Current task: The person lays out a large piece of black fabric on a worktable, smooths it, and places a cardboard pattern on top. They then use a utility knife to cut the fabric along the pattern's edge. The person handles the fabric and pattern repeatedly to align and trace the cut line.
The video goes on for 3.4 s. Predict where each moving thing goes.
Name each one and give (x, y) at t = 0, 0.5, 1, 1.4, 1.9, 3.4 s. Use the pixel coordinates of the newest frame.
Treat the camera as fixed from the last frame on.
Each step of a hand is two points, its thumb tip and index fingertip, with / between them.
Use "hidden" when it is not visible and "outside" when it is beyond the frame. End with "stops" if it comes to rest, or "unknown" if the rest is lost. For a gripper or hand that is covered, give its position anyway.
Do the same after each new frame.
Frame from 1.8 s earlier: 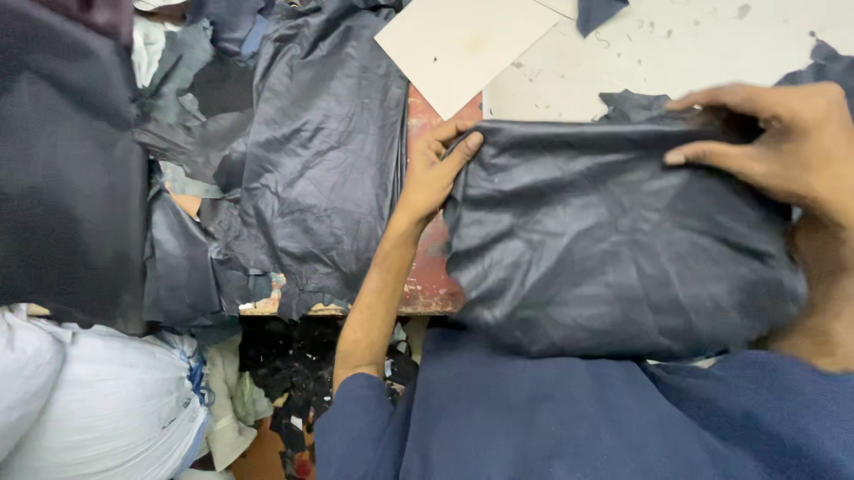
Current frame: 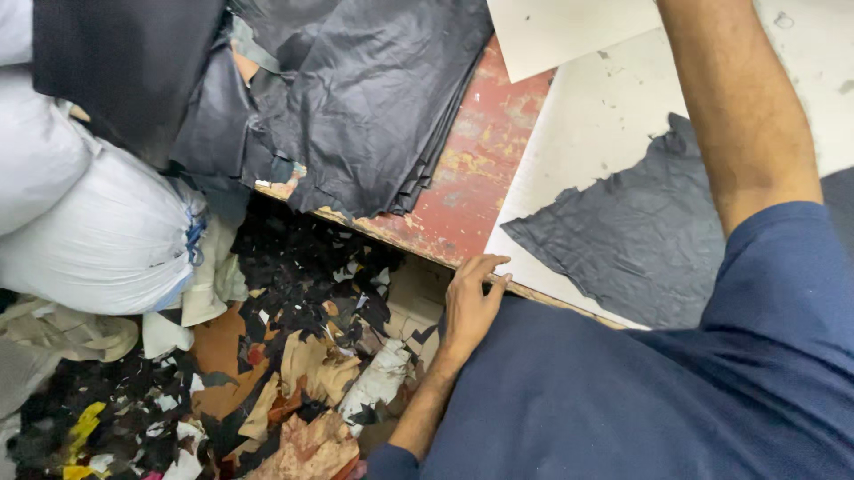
large black leather hide: (380, 100) (380, 100) (380, 100) (386, 120) (427, 158) (802, 280)
dark gray ragged leather scrap: (654, 240) (790, 273) (759, 262) (739, 248) (735, 250) hidden
left hand: (508, 279)/(506, 259) (531, 244)/(508, 222) (519, 223)/(508, 205) (378, 179)/(375, 162) (388, 220)/(389, 214) (601, 164)/(581, 135)

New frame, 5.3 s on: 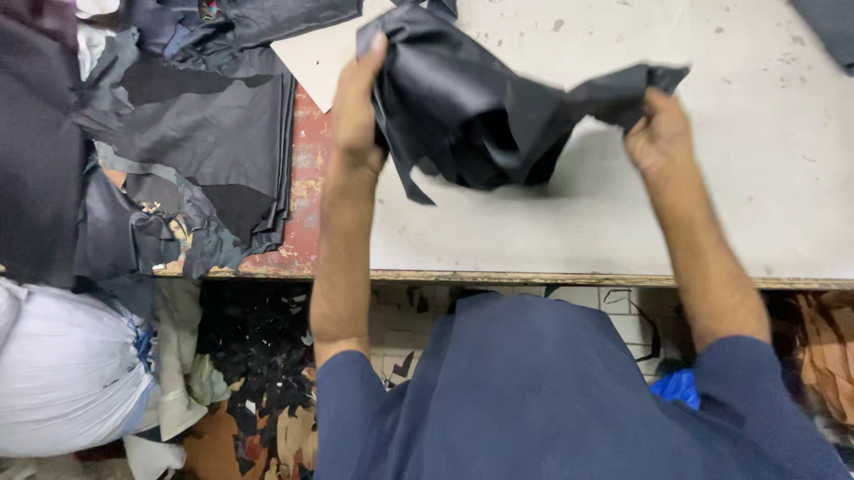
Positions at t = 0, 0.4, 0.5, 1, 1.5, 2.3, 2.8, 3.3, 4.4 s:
large black leather hide: (487, 113) (575, 3) (602, 35) (593, 121) (592, 149) outside (618, 98) (630, 125) (629, 132)
dark gray ragged leather scrap: (827, 27) (827, 27) (827, 27) (827, 27) (827, 27) (827, 27) (827, 27) (827, 27) outside
left hand: (373, 42)/(401, 38) outside (380, 12)/(393, 14) (413, 165)/(415, 172) (445, 210)/(447, 211) outside (474, 143)/(466, 121) (469, 235)/(432, 206) (578, 159)/(546, 132)
right hand: (638, 79)/(635, 65) outside (853, 60)/outside (780, 168)/(805, 144) (750, 174)/(762, 155) unknown

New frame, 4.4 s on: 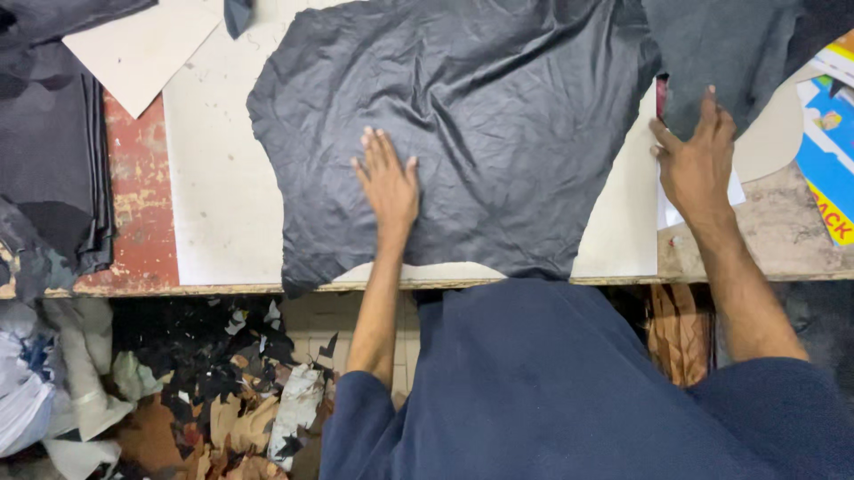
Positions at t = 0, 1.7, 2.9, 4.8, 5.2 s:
large black leather hide: (460, 127) (402, 118) (433, 125) (450, 132) (406, 116)
left hand: (413, 157)/(376, 130) (246, 74)/(239, 76) (382, 94)/(338, 67) (283, 237)/(254, 247) (291, 253)/(280, 257)
right hand: (659, 146)/(655, 125) (513, 61)/(543, 17) (565, 157)/(610, 130) (706, 156)/(756, 101) (448, 178)/(441, 128)

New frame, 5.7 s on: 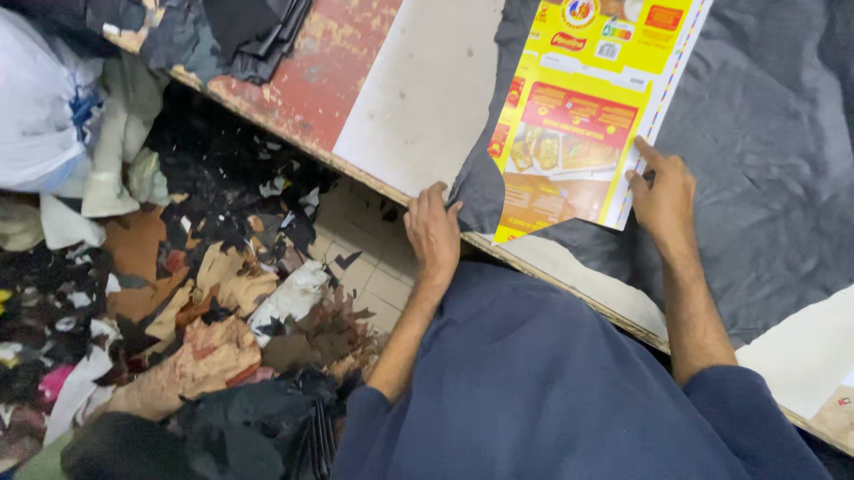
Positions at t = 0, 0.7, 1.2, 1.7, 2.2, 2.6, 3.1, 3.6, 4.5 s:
large black leather hide: (721, 133) (762, 94) (762, 94) (762, 94) (762, 94) (798, 171) (835, 166) (777, 165) (736, 162)
cardboard pattern with yellow printed back: (587, 107) (678, 194) (599, 120) (590, 114) (592, 108) (593, 111) (592, 110) (585, 113) (596, 113)
left hand: (459, 204)/(444, 186) (536, 84)/(539, 55) (518, 145)/(503, 106) (471, 202)/(481, 176) (475, 208)/(482, 188) (515, 203)/(519, 161) (564, 208)/(582, 144) (564, 212)/(575, 148) (531, 211)/(509, 140)
right hand: (630, 176)/(639, 140) (788, 179)/(730, 153) (601, 209)/(650, 173) (595, 200)/(642, 163) (592, 210)/(627, 180) (724, 313)/(789, 318) (635, 256)/(683, 236) (741, 315)/(793, 318) (739, 317)/(796, 320)

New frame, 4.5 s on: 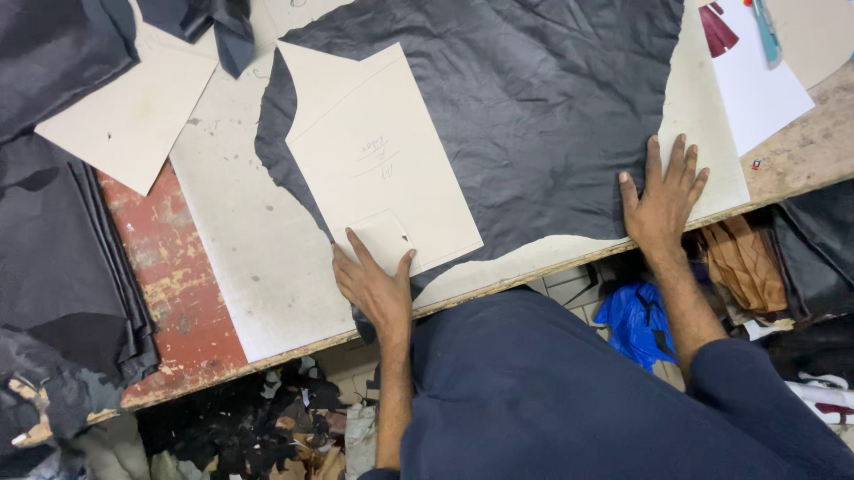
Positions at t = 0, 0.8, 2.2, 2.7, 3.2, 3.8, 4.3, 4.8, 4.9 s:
large black leather hide: (480, 120) (480, 120) (480, 120) (480, 120) (480, 120) (480, 120) (480, 120) (480, 120) (457, 98)
cardboard pattern with yellow printed back: (380, 157) outside (556, 50) (552, 71) (561, 64) (530, 89) (530, 105) (536, 111) (539, 110)
left hand: (414, 255)/(345, 232) (415, 132)/(431, 99) (503, 128)/(478, 94) (491, 152)/(478, 122) (496, 145)/(478, 119) (491, 179)/(473, 152) (502, 191)/(483, 166) stops
right hand: (621, 176)/(656, 141) (662, 172)/(669, 149) (554, 164)/(548, 133) (625, 126)/(620, 98) (646, 107)/(633, 75) (576, 83)/(581, 25) outside outside outside

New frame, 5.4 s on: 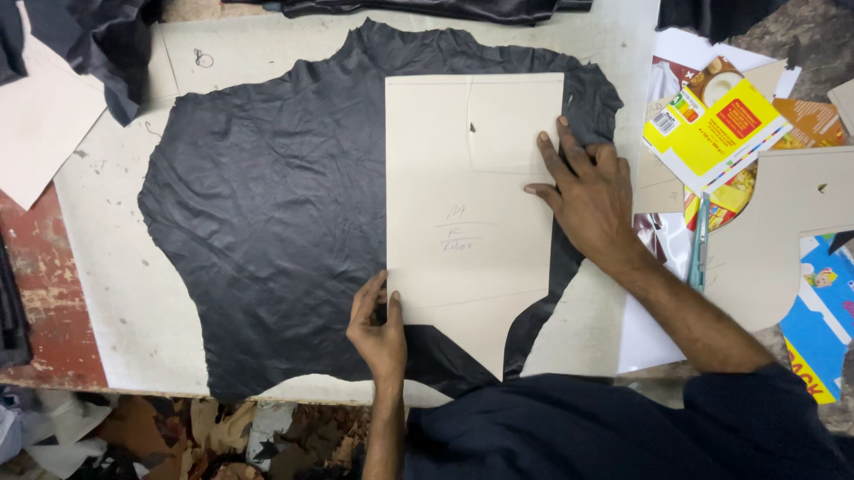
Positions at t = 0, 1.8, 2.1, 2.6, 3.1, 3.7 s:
cardboard pattern with yellow printed back: (467, 224) (471, 201) (478, 184) (489, 188) (490, 195) (494, 199)
left hand: (396, 297)/(386, 274) (419, 276)/(405, 258) (430, 259)/(446, 225) (529, 188)/(557, 89) (530, 195)/(569, 89) (535, 196)/(573, 87)

